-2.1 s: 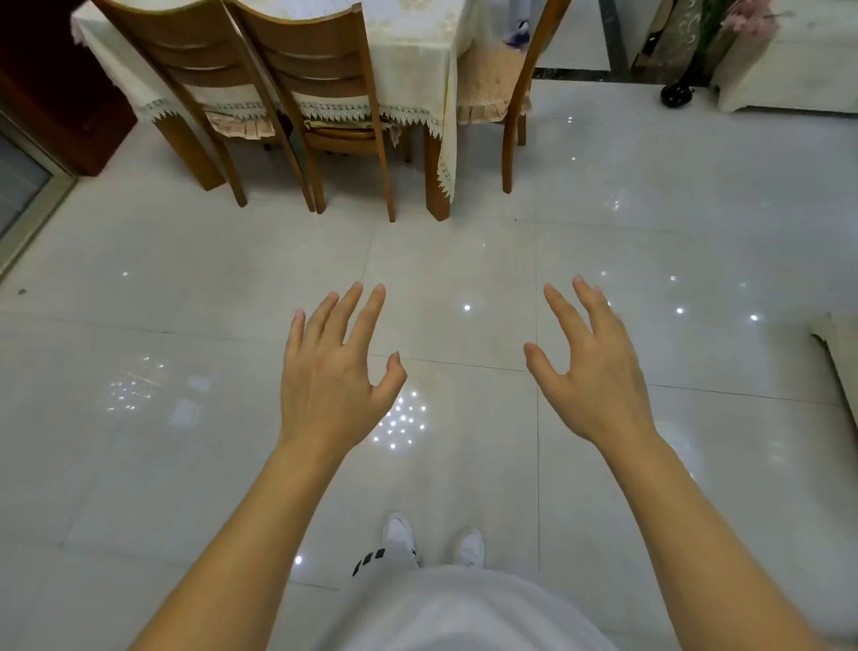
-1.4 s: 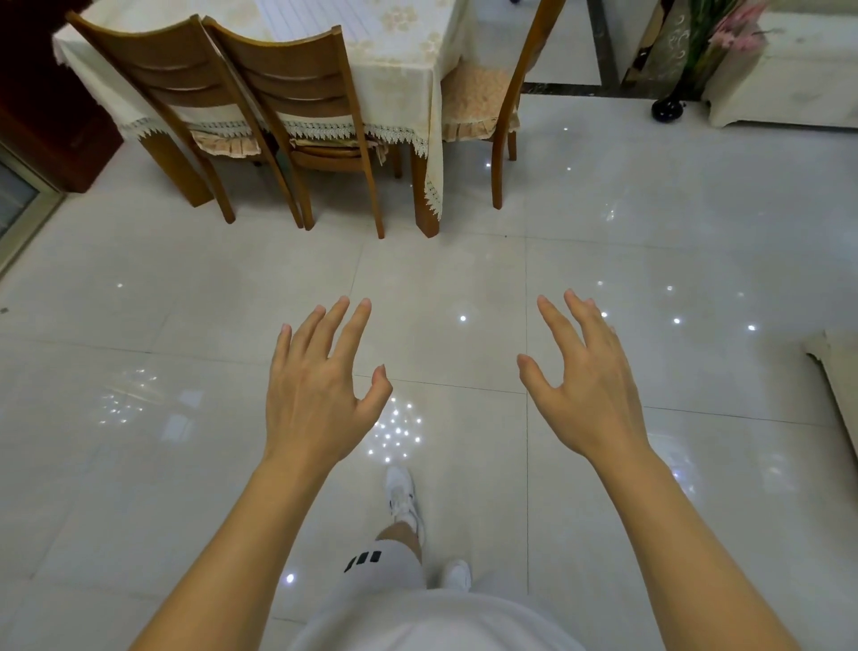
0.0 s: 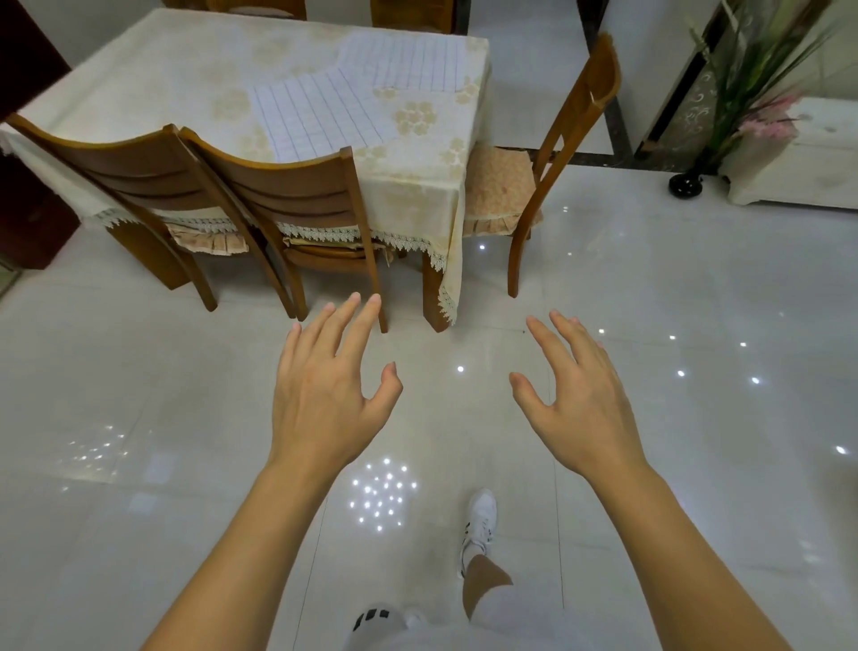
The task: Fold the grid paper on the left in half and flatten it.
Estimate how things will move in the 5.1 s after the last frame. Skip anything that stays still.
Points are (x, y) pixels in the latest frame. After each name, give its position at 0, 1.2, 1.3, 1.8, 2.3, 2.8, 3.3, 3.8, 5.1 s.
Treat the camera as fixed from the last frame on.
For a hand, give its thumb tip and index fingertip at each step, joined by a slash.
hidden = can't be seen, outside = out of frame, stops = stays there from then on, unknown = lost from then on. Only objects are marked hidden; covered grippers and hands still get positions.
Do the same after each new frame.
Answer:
left hand: (390, 365)/(370, 300) (428, 139)/(411, 111) (418, 119)/(402, 91) (385, 69)/(374, 49) (373, 51)/(357, 42) (363, 60)/(345, 57) (320, 137)/(311, 123) (313, 153)/(306, 141) (310, 159)/(311, 141)
right hand: (516, 374)/(534, 319) (502, 141)/(509, 114) (488, 124)/(496, 96) (445, 69)/(453, 53) (432, 38)/(432, 25) (411, 35)/(402, 23) (375, 88)/(367, 93) (374, 143)/(363, 135) (374, 140)/(360, 126)

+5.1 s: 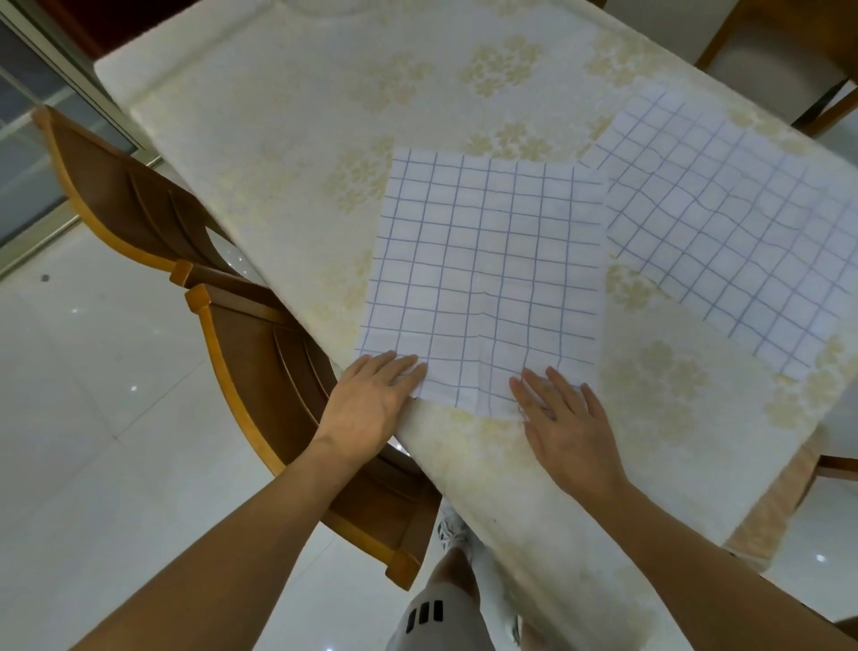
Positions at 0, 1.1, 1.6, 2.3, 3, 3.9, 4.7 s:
white grid paper with dark lines: (485, 279) (576, 436) (550, 394) (528, 379) (526, 370) (527, 366) (531, 362)
left hand: (395, 402)/(418, 367) outside/(573, 603) (498, 430)/(511, 375) (443, 319)/(457, 275) (490, 343)/(465, 307) (482, 355)/(458, 316) (502, 403)/(470, 360)
right hand: (534, 418)/(525, 380) (780, 586)/(727, 545) (688, 406)/(663, 379) (607, 306)/(573, 272) (578, 318)/(583, 278) (580, 326)/(595, 280) (597, 382)/(606, 332)

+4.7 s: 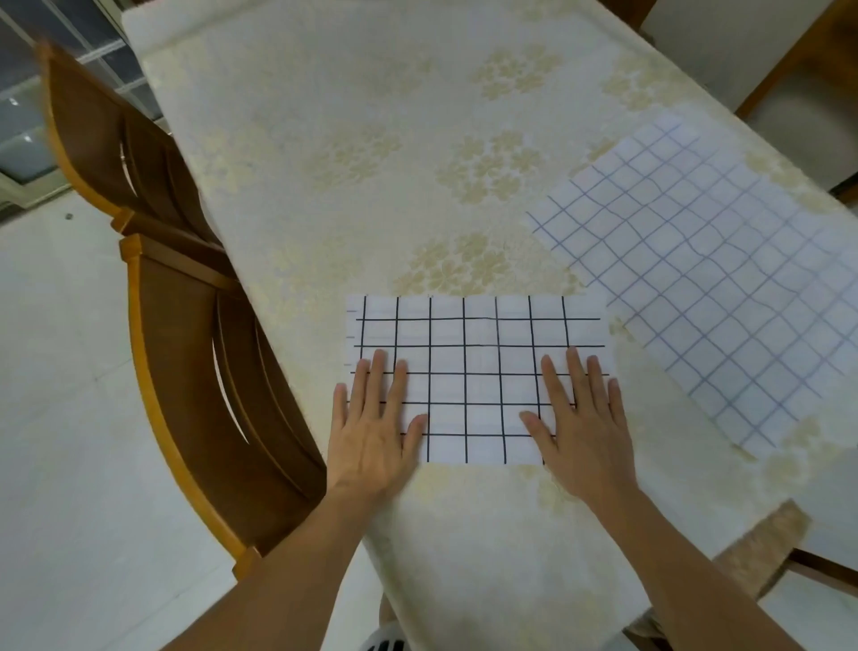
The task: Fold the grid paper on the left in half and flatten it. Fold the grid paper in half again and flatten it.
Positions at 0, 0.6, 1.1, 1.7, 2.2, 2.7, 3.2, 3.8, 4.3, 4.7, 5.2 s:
white grid paper with dark lines: (479, 380) (480, 382) (479, 376) (479, 392) (469, 393) (457, 384) (456, 383) (458, 381) (453, 373) (450, 372) (491, 376)
left hand: (421, 414)/(396, 362) (433, 377)/(411, 328) (424, 368)/(406, 321) (378, 397)/(324, 367) (363, 415)/(321, 401) (356, 414)/(290, 405) (345, 419)/(308, 410) (335, 413)/(324, 417) (344, 412)/(324, 401) (319, 407)/(308, 361) (402, 424)/(411, 350)
right hand: (531, 413)/(555, 362) (533, 381)/(562, 332) (530, 376)/(556, 329) (428, 355)/(401, 320) (365, 367)/(319, 354) (359, 369)/(314, 359) (360, 370)/(314, 360) (361, 370)/(316, 362) (346, 372)/(348, 364) (357, 342)/(338, 348) (456, 307)/(399, 314)

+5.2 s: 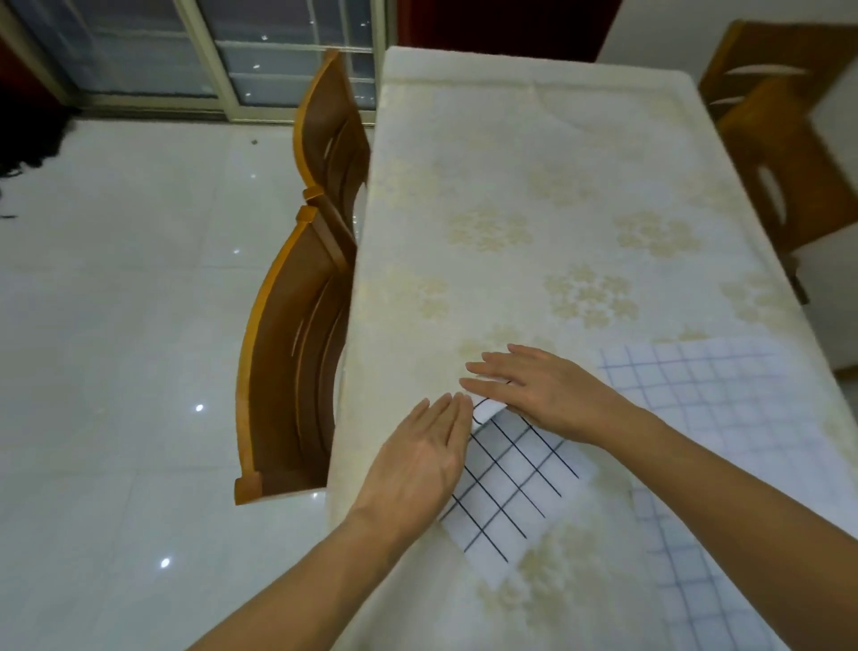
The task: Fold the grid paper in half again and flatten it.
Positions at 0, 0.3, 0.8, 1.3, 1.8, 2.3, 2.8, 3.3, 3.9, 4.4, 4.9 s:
white grid paper with dark lines: (507, 470) (500, 470) (522, 491) (525, 507) (523, 496) (524, 492) (525, 487) (527, 489) (525, 486) (522, 490) (522, 492)
left hand: (421, 461)/(459, 410) (504, 531)/(517, 501) (515, 622)/(552, 573) (498, 510)/(497, 460) (500, 504)/(495, 445) (519, 475)/(535, 430) (543, 457)/(556, 404) (500, 490)/(515, 436) (515, 433)/(539, 416) (545, 431)/(554, 407) (553, 429)/(545, 418)
right hand: (509, 398)/(466, 378) (585, 475)/(540, 447) (604, 559)/(565, 510) (517, 457)/(515, 421) (509, 436)/(527, 394) (541, 477)/(587, 445) (561, 475)/(617, 464) (510, 508)/(568, 502) (557, 503)/(590, 477) (576, 472)/(606, 442) (567, 459)/(588, 427)

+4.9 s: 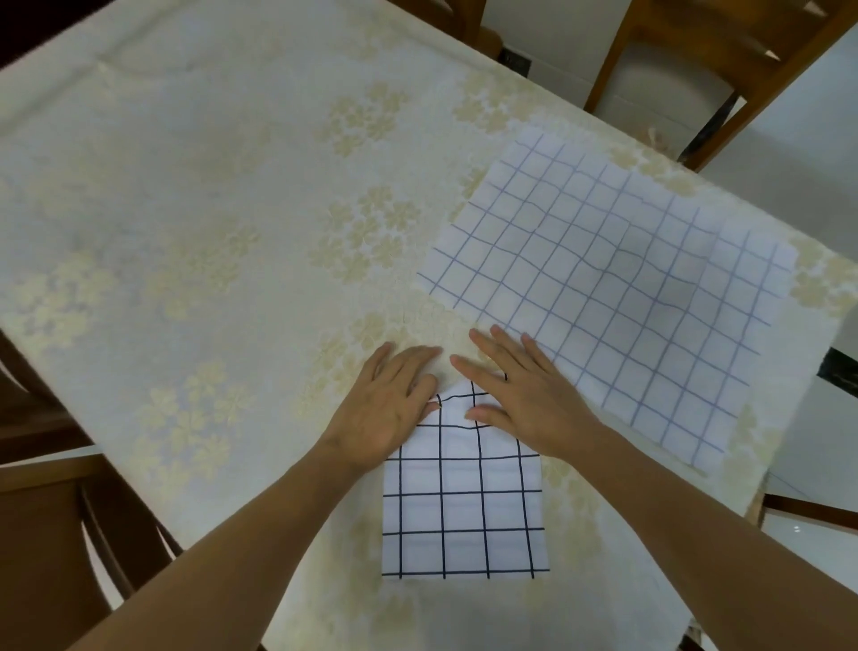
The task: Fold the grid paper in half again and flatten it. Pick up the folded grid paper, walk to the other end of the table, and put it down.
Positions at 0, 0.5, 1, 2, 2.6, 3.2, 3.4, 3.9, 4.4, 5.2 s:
white grid paper with dark lines: (463, 481) (466, 469) (466, 467) (474, 530) (478, 525) (474, 522) (470, 527) (471, 529) (474, 522) (493, 570)
left hand: (433, 396)/(420, 391) (438, 394)/(427, 368) (432, 385)/(434, 370) (449, 617)/(449, 586) (465, 527)/(446, 467) (462, 530)/(444, 470) (433, 543)/(401, 481) (384, 545)/(380, 531) (398, 521)/(390, 529) (383, 553)/(392, 591)
right hand: (468, 409)/(459, 357) (474, 392)/(476, 379) (479, 386)/(465, 385) (516, 609)/(501, 563) (481, 527)/(492, 460) (481, 524)/(489, 459) (506, 528)/(528, 457) (559, 517)/(571, 494) (530, 491)/(553, 502) (571, 540)/(567, 549)

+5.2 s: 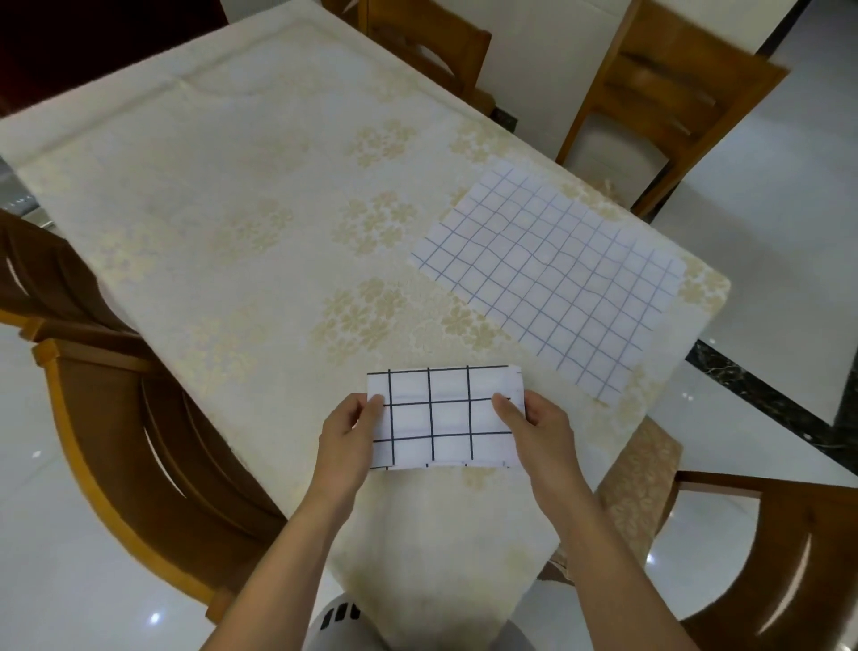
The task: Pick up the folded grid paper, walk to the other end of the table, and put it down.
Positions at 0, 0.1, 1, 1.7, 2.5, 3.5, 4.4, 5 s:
white grid paper with dark lines: (445, 417) (446, 418) (408, 583) outside outside outside outside outside
left hand: (375, 400)/(379, 425) (372, 393)/(376, 423) (293, 620)/(324, 625) outside outside outside outside outside
right hand: (496, 400)/(495, 414) (507, 393)/(495, 407) (467, 494)/(495, 536) outside outside outside outside outside

